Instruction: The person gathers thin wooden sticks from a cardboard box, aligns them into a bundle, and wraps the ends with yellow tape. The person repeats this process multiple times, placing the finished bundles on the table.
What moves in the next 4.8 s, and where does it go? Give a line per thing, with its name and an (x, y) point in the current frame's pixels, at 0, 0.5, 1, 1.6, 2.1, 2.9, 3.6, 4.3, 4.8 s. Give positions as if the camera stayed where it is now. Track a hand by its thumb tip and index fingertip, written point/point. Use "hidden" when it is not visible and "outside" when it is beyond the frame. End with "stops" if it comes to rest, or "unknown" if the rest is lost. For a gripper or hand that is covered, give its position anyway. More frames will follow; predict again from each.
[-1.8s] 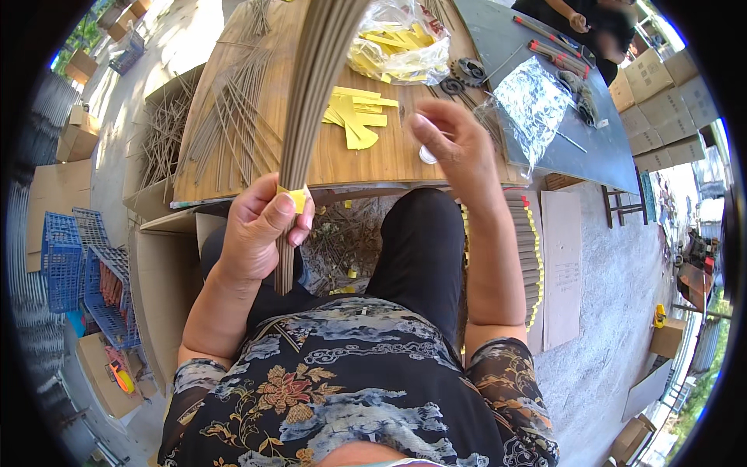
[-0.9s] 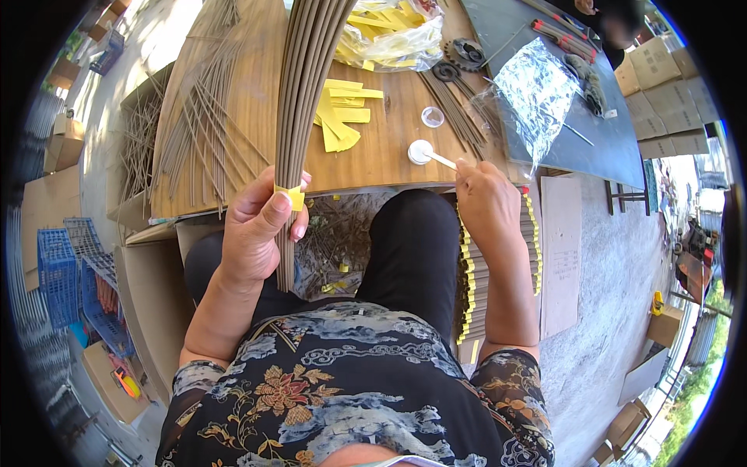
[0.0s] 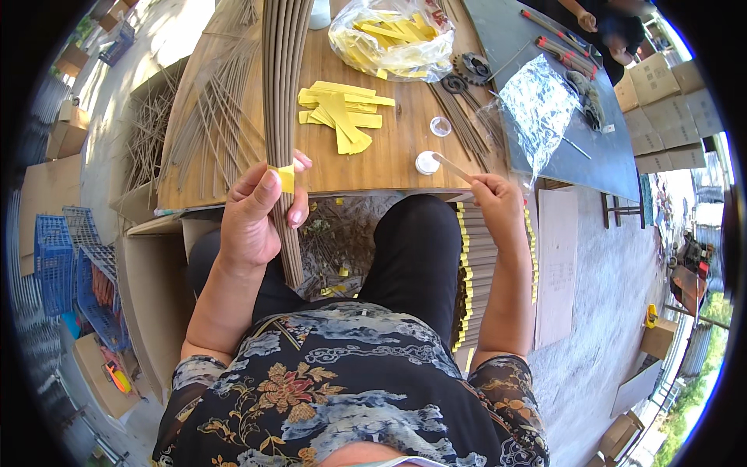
bundle of thin brown sticks with yellow band: (280, 134) (239, 157) (212, 173) (202, 181) (208, 179) (215, 172) (271, 156) (263, 206) (278, 220)
flat wooden glue spatula: (455, 169) (340, 189) (286, 214) (289, 212) (284, 222) (437, 158) stops
left hand: (265, 176)/(299, 165) (220, 195)/(270, 187) (196, 217)/(249, 204) (189, 222)/(236, 210) (193, 216)/(245, 210) (203, 211)/(253, 210) (261, 202)/(294, 192) (242, 270)/(284, 251) (247, 258)/(294, 251)
right hand: (478, 182)/(473, 184) (383, 211)/(366, 207) (327, 233)/(310, 229) (329, 243)/(314, 222) (329, 254)/(309, 235) (453, 187)/(457, 174) (436, 170)/(450, 152) (273, 295)/(264, 250) (283, 286)/(276, 245)

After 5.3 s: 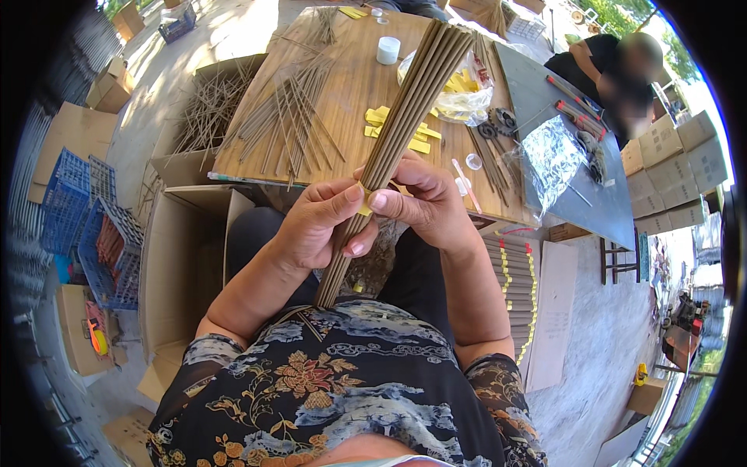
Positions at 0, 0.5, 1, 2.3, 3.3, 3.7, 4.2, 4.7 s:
bundle of thin brown sticks with yellow band: (381, 167) (382, 165) (376, 146) (317, 180) (316, 206) (333, 204) (337, 203) (343, 205)
left hand: (348, 183)/(385, 191) (356, 180)/(389, 186) (368, 190)/(377, 196) (301, 130)/(316, 93) (270, 107)/(288, 100) (287, 108)/(328, 92) (341, 154)/(343, 111) (363, 160)/(354, 127)
right hand: (373, 208)/(366, 181) (372, 211)/(370, 182) (374, 168)/(358, 163) (316, 219)/(326, 205) (304, 230)/(316, 206) (307, 220)/(312, 222) (315, 220)/(312, 208) (320, 214)/(318, 193)

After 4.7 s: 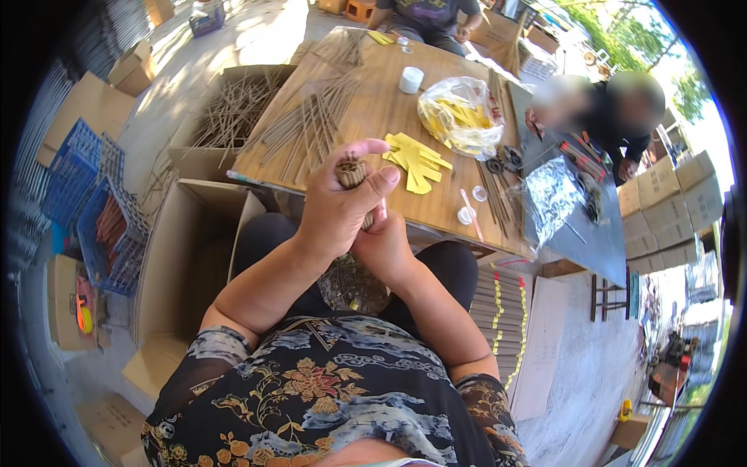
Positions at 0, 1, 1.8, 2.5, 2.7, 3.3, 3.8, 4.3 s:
bundle of thin brown sticks with yellow band: (365, 216) (299, 192) (306, 198) (353, 208) (352, 204) (359, 212) (368, 184) (359, 221)
left hand: (394, 176)/(385, 146) (184, 111)/(208, 98) (227, 103)/(249, 90) (360, 127)/(372, 120) (362, 125)/(367, 108) (383, 163)/(380, 143) (404, 176)/(388, 138) (422, 219)/(421, 141)
right hand: (340, 223)/(341, 203) (462, 181)/(441, 173) (416, 203)/(414, 185) (330, 214)/(334, 215) (330, 215)/(334, 213) (337, 221)/(338, 201) (338, 227)/(342, 192) (411, 214)/(434, 185)

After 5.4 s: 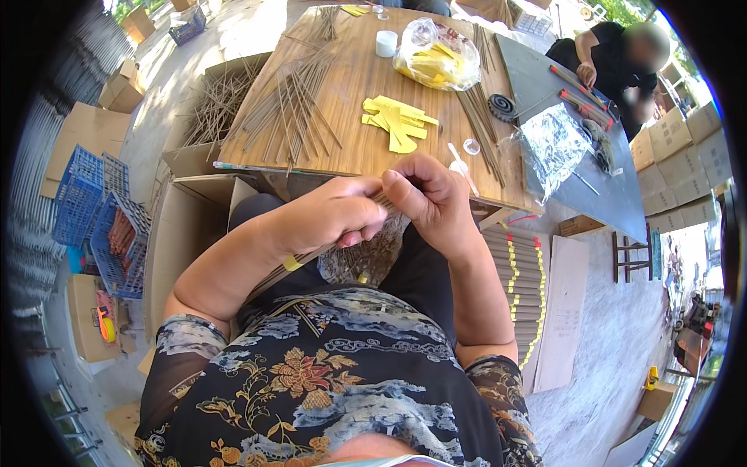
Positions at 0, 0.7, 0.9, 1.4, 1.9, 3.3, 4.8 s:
bundle of thin brown sticks with yellow band: (321, 246) (322, 263) (325, 266) (318, 262) (320, 257) (316, 252) (254, 212)
left hand: (385, 209)/(395, 211) (365, 203)/(377, 227) (370, 206)/(380, 230) (370, 208)/(374, 236) (361, 207)/(372, 228) (366, 202)/(367, 232) (268, 152)/(282, 175)
right hand: (386, 180)/(393, 185) (375, 223)/(368, 202) (378, 230)/(371, 213) (376, 231)/(370, 206) (371, 226)/(368, 206) (373, 228)/(366, 202) (368, 161)/(361, 157)

